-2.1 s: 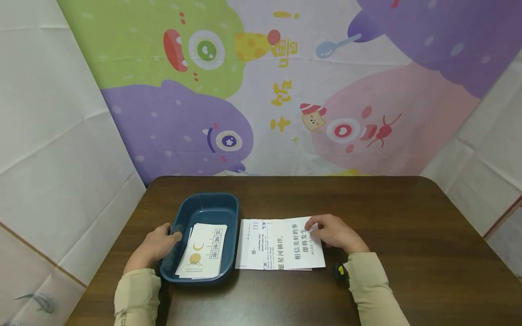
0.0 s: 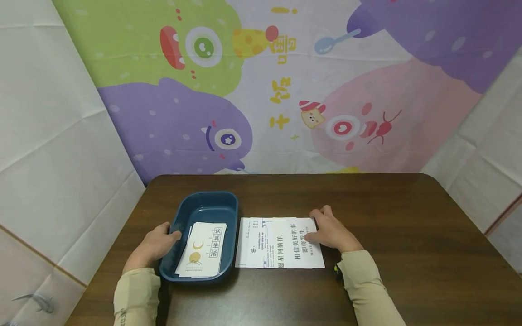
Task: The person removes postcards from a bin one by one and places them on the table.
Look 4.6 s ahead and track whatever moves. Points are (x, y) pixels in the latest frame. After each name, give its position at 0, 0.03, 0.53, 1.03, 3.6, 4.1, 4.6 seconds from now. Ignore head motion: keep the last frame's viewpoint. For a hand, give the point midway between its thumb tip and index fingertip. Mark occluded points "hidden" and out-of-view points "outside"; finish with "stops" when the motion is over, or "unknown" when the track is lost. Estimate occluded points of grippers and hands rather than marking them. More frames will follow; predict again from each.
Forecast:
postcard with gold moon illustration: (203, 249) (203, 249) (203, 249) (201, 250) (191, 252) (188, 252) (204, 228)
right hand: (303, 223) (303, 223) (301, 219) (203, 243) (189, 228) (193, 231) (221, 210)

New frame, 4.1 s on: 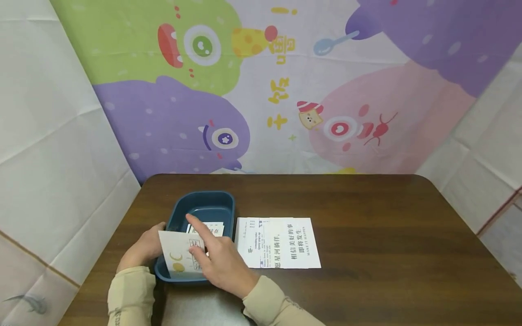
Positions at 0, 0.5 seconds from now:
postcard with gold moon illustration: (184, 252) (201, 228)
right hand: (190, 231) (219, 210)

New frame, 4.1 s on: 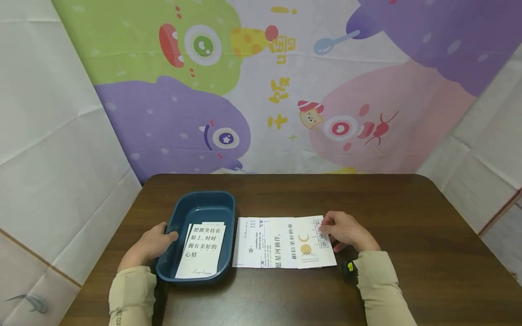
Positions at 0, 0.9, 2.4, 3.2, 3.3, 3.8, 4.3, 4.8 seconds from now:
right hand: (315, 226) (308, 228) (311, 224) (311, 224) (311, 224) (304, 216) (219, 238) (199, 240)

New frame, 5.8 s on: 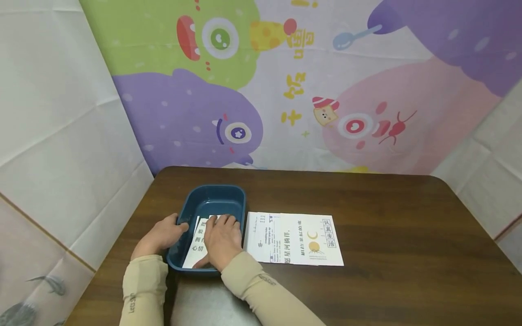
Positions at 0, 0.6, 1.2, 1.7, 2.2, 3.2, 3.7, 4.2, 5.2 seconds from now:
white postcard with four rows of Chinese text and signature: (206, 244) (206, 244) (206, 243) (205, 242) (201, 240) (338, 219) (330, 234) (331, 237) (332, 241)
right hand: (207, 237) (201, 235) (201, 231) (198, 214) (199, 215) (339, 203) (334, 221) (335, 226) (342, 228)

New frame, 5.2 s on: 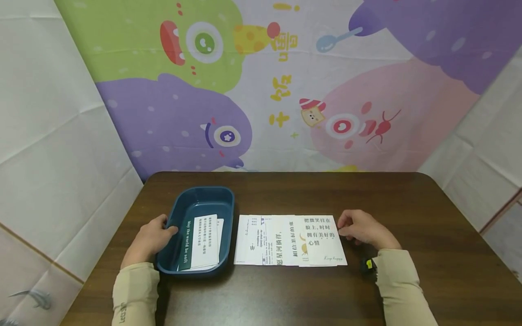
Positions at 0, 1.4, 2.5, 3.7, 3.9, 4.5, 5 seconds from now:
white postcard with dark green stripe: (199, 242) (199, 242) (199, 242) (198, 243) (197, 244) (198, 235) (198, 224)
right hand: (333, 227) (301, 235) (300, 232) (194, 242) (193, 243) (189, 246) (191, 230)

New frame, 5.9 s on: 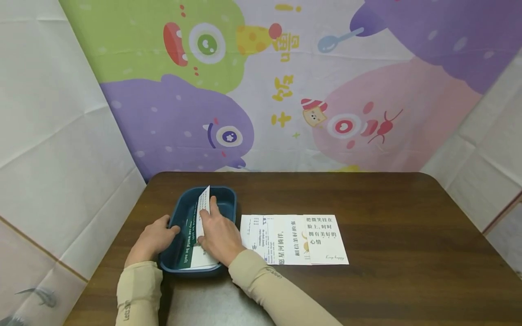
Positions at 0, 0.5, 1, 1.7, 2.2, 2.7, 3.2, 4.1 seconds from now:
white postcard with dark green stripe: (201, 215) (205, 216) (303, 203) (336, 234) (336, 237) stops
right hand: (202, 221) (214, 205) (306, 191) (342, 222) (341, 227) (341, 229) (343, 227) (344, 226)

